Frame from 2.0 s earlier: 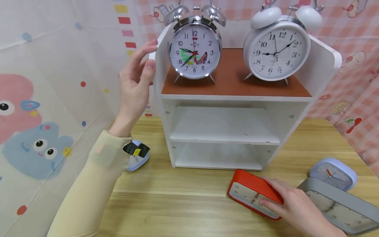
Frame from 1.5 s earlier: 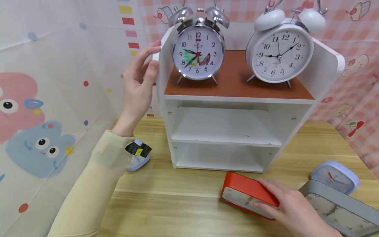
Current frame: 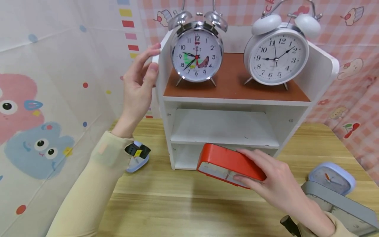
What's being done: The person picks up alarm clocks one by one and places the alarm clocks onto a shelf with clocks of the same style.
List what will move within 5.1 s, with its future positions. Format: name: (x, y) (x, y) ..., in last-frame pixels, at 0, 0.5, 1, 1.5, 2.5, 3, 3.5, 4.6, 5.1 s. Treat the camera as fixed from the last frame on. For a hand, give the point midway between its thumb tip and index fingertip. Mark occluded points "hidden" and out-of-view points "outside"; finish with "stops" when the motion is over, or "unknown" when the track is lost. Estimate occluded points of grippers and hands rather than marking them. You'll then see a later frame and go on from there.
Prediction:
red rectangular alarm clock: (231, 166) (226, 151) (221, 138) (213, 129) (201, 124) (201, 123) (201, 121) (198, 119) (197, 119)
right hand: (232, 163) (229, 149) (224, 137) (215, 127) (203, 121) (202, 120) (200, 117) (196, 113) (195, 110)

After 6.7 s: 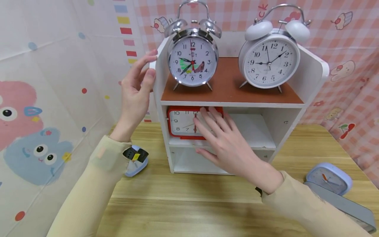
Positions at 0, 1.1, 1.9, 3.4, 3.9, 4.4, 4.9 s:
right hand: (194, 134) (226, 152) (257, 162) (301, 180) (306, 183) (309, 191) (309, 192)

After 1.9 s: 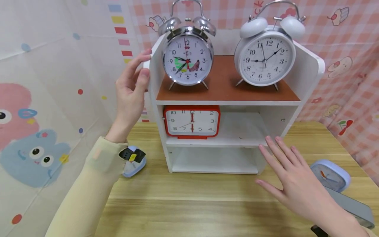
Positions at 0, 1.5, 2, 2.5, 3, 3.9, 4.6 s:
gray rectangular alarm clock: (334, 207) (334, 207) (334, 207) (334, 207) (334, 207) (325, 206) (322, 206)
right hand: (254, 161) (299, 177) (304, 181) (308, 189) (308, 189) (306, 187) (303, 192)

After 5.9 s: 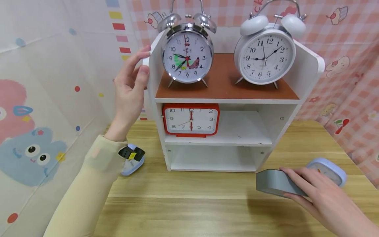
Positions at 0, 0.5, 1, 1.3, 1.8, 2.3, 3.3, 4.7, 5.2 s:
gray rectangular alarm clock: (293, 186) (276, 179) (264, 172) (259, 164) (251, 149) (245, 139) (241, 129) (247, 125) (249, 124)
right hand: (279, 180) (265, 175) (252, 168) (245, 161) (237, 147) (232, 139) (227, 129) (232, 124) (235, 123)

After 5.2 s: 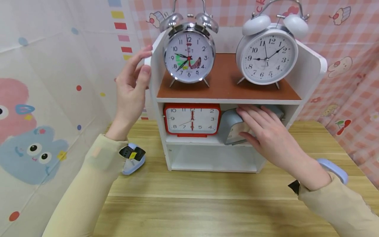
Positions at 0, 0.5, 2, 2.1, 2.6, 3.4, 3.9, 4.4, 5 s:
right hand: (236, 123) (236, 122) (235, 116) (235, 116) (235, 114) (234, 114) (228, 124) (229, 131) (238, 139)

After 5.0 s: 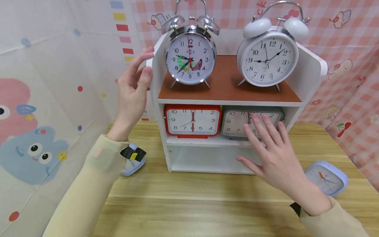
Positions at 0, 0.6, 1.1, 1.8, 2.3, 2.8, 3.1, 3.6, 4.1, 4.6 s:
right hand: (239, 141) (260, 142) (287, 141) (306, 145) (311, 150) (313, 155) (314, 158) (314, 162) (314, 164) (314, 165)

